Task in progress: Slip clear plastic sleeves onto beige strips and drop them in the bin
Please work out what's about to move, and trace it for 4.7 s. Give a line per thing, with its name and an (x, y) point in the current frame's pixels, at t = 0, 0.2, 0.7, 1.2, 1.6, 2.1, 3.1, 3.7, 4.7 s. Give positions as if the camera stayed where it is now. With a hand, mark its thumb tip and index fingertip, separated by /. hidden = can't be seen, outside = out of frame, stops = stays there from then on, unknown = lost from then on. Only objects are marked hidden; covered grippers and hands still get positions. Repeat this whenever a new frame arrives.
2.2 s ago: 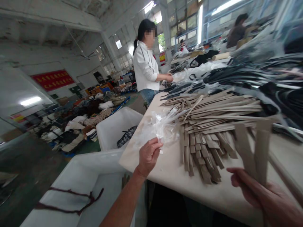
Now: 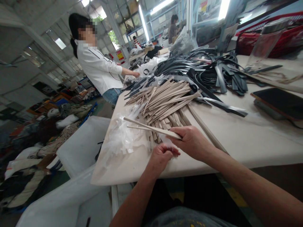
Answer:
beige strip: (163, 132) (168, 129) (199, 145) (204, 152) (200, 155) (189, 147) (173, 148) (160, 155) hidden
beige strip: (166, 132) (170, 127) (215, 135) (228, 157) (214, 168) (201, 146) (184, 150) (168, 155) (173, 148)
clear plastic sleeve: (167, 142) (170, 140) (159, 130) (158, 127) (161, 127) (168, 125) (163, 143) (151, 147) hidden
left hand: (174, 154)/(178, 153) (181, 152)/(182, 153) (165, 134)/(165, 137) (161, 127)/(164, 128) (169, 131)/(169, 133) (185, 142)/(185, 140) (172, 143)/(176, 143) (155, 148)/(162, 149) unknown
right hand: (170, 137)/(175, 143) (171, 132)/(178, 139) (200, 140)/(198, 154) (214, 159)/(214, 156) (209, 164)/(206, 157) (192, 154)/(194, 167) (178, 155)/(181, 165) (161, 158)/(164, 166) (171, 153)/(180, 158)

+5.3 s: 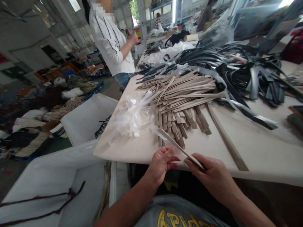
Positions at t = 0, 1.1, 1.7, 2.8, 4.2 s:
beige strip: (189, 157) (219, 134) (208, 162) (199, 155) (183, 147)
clear plastic sleeve: (170, 146) (175, 137) (171, 129) (183, 130) (175, 136)
left hand: (174, 150)/(176, 151) (188, 148)/(190, 152) (179, 129)/(182, 131) (194, 143)/(194, 145) (177, 132)/(183, 135)
right hand: (186, 161)/(190, 169) (210, 137)/(198, 135) (206, 168)/(208, 180) (200, 162)/(199, 175) (188, 157)/(186, 163)

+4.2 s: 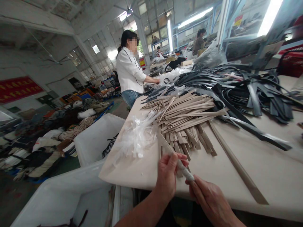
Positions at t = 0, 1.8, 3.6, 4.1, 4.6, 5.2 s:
bunch of beige strips: hidden (202, 126) hidden hidden hidden (165, 176)
clear plastic sleeve: hidden hidden hidden (136, 150) (147, 163) (159, 192)
right hand: (191, 183)/(190, 190) (191, 124)/(192, 122) unknown

